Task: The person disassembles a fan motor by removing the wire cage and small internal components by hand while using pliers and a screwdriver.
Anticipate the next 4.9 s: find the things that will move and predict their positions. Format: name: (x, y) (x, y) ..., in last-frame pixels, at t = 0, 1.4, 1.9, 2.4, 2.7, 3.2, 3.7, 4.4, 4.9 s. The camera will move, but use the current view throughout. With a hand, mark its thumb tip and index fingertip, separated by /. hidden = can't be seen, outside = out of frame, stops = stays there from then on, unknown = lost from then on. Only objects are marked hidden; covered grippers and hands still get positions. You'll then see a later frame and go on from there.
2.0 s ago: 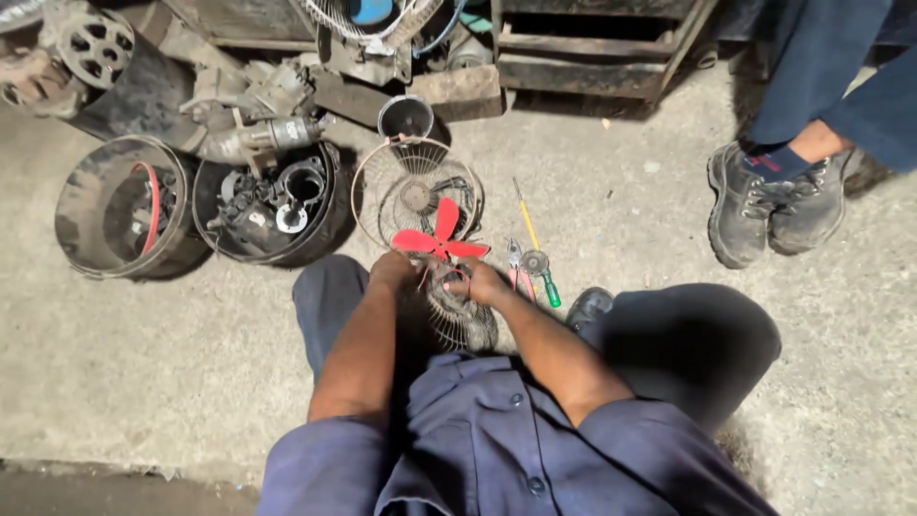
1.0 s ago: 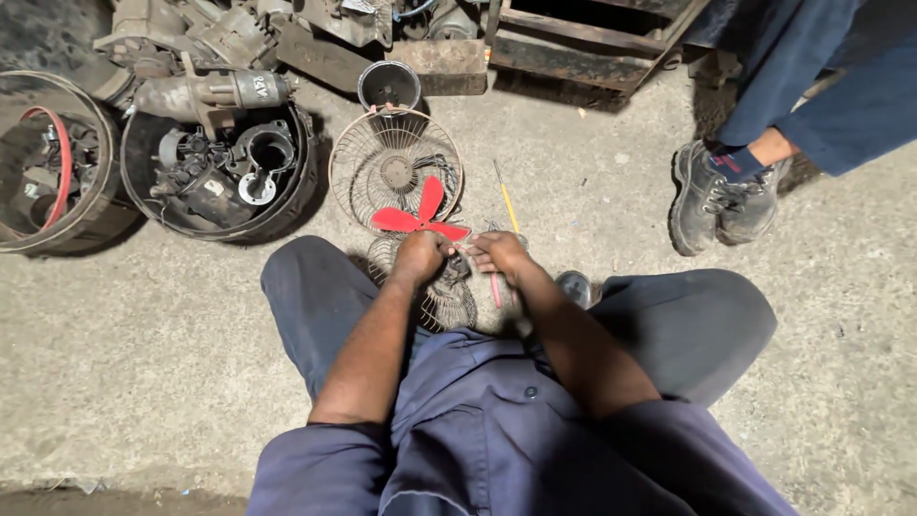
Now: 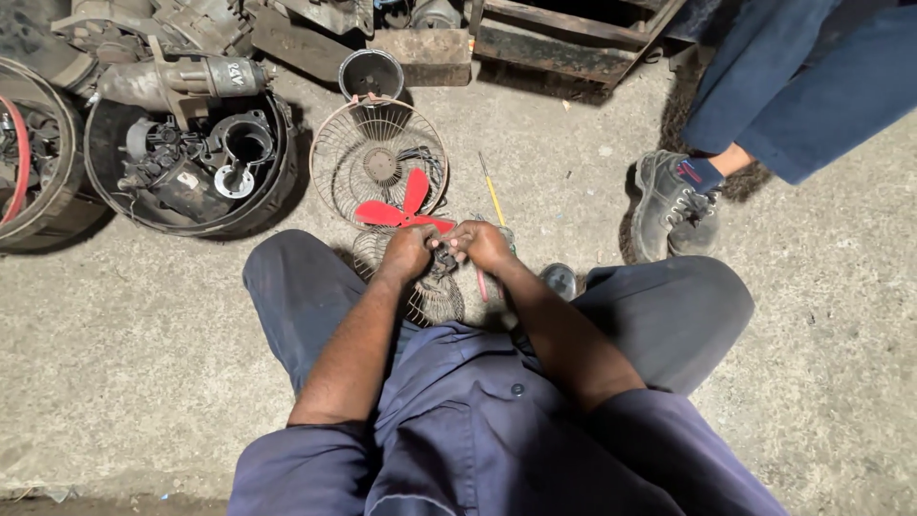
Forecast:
left hand: (428, 244)/(435, 237) (435, 234)/(435, 234) (442, 237)/(438, 239) (447, 235)/(442, 235) (448, 238)/(438, 240) (449, 240)/(441, 243) (451, 240)/(443, 240) (442, 226)/(442, 228) (439, 229)/(441, 231)
right hand: (452, 242)/(449, 241) (454, 215)/(451, 209) outside (608, 91)/(606, 53) (837, 127)/(771, 49) outside/(855, 8) outside (448, 232)/(447, 237) (454, 230)/(452, 234)

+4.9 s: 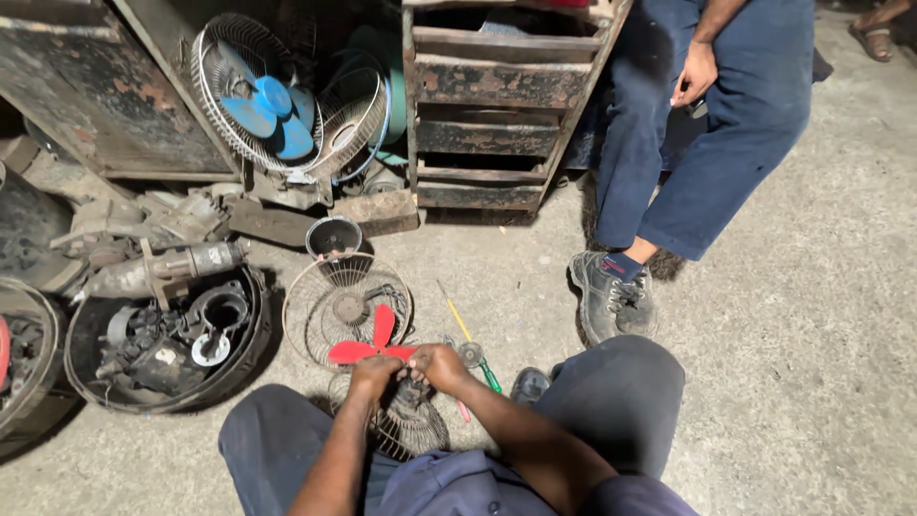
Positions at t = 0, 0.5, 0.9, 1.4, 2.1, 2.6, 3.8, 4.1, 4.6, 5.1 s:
fan motor with attached wire cage: (404, 409) (399, 412) (400, 403) (404, 439) (405, 404) (401, 410) stops
right hand: (411, 360)/(410, 365) (408, 369)/(405, 370) outside (387, 468)/(324, 411) (390, 351)/(385, 325) (412, 370)/(410, 376) (411, 374)/(411, 377) (408, 374)/(406, 377) (410, 375)/(411, 372) (413, 370)/(410, 369)

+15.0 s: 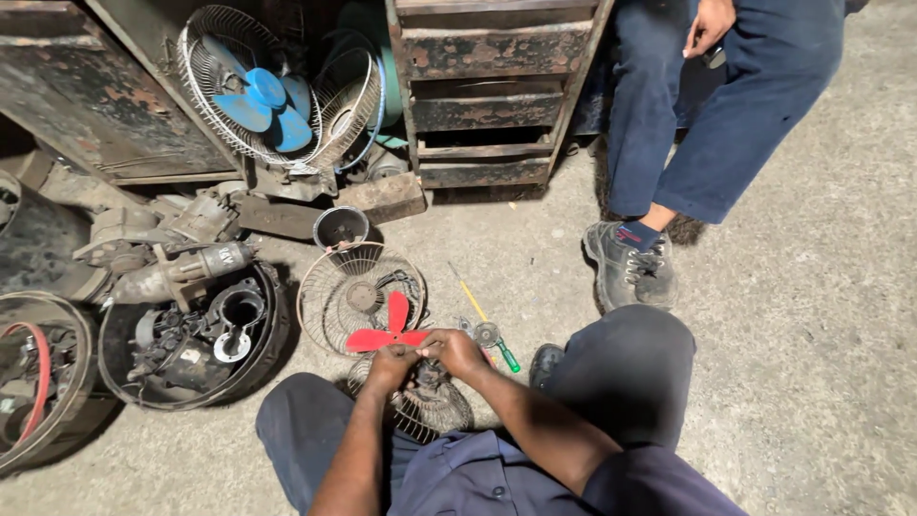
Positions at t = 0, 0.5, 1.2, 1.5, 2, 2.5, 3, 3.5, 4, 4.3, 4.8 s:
right hand: (423, 353)/(424, 348) (426, 353)/(426, 349) (432, 357)/(427, 355) (430, 354)/(428, 352) (424, 355)/(422, 353) (426, 358)/(422, 355) (422, 356)/(420, 352) (422, 358)/(423, 355) (425, 358)/(424, 354) (422, 363)/(421, 362) (415, 376)/(411, 366)

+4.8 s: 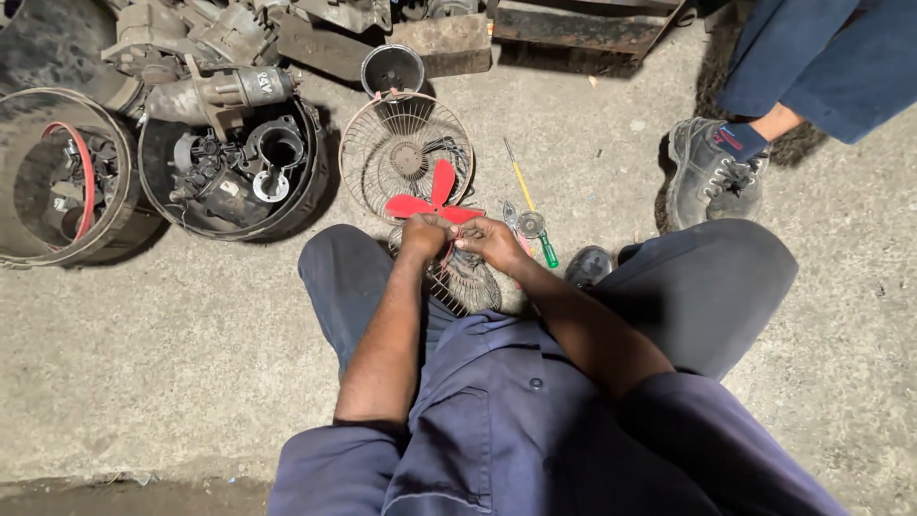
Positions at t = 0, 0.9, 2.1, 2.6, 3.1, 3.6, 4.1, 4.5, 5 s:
fan motor with attached wire cage: (461, 269) (462, 272) (470, 277) (471, 271) (467, 265) (468, 261) (471, 254) (465, 239) (472, 207)
left hand: (454, 229)/(454, 229) (445, 204)/(437, 208) (458, 216)/(448, 216) (442, 203)/(429, 210) (434, 220)/(407, 216) (433, 223)/(420, 223) (442, 211)/(431, 216) (425, 187)/(422, 184) (487, 191)/(467, 166)
right hand: (459, 244)/(457, 234) (457, 244)/(457, 238) (470, 241)/(461, 233) (478, 252)/(459, 243) (479, 222)/(477, 219) (484, 213)/(486, 221) (472, 219)/(481, 216) (487, 203)/(472, 204) (494, 170)/(474, 165)

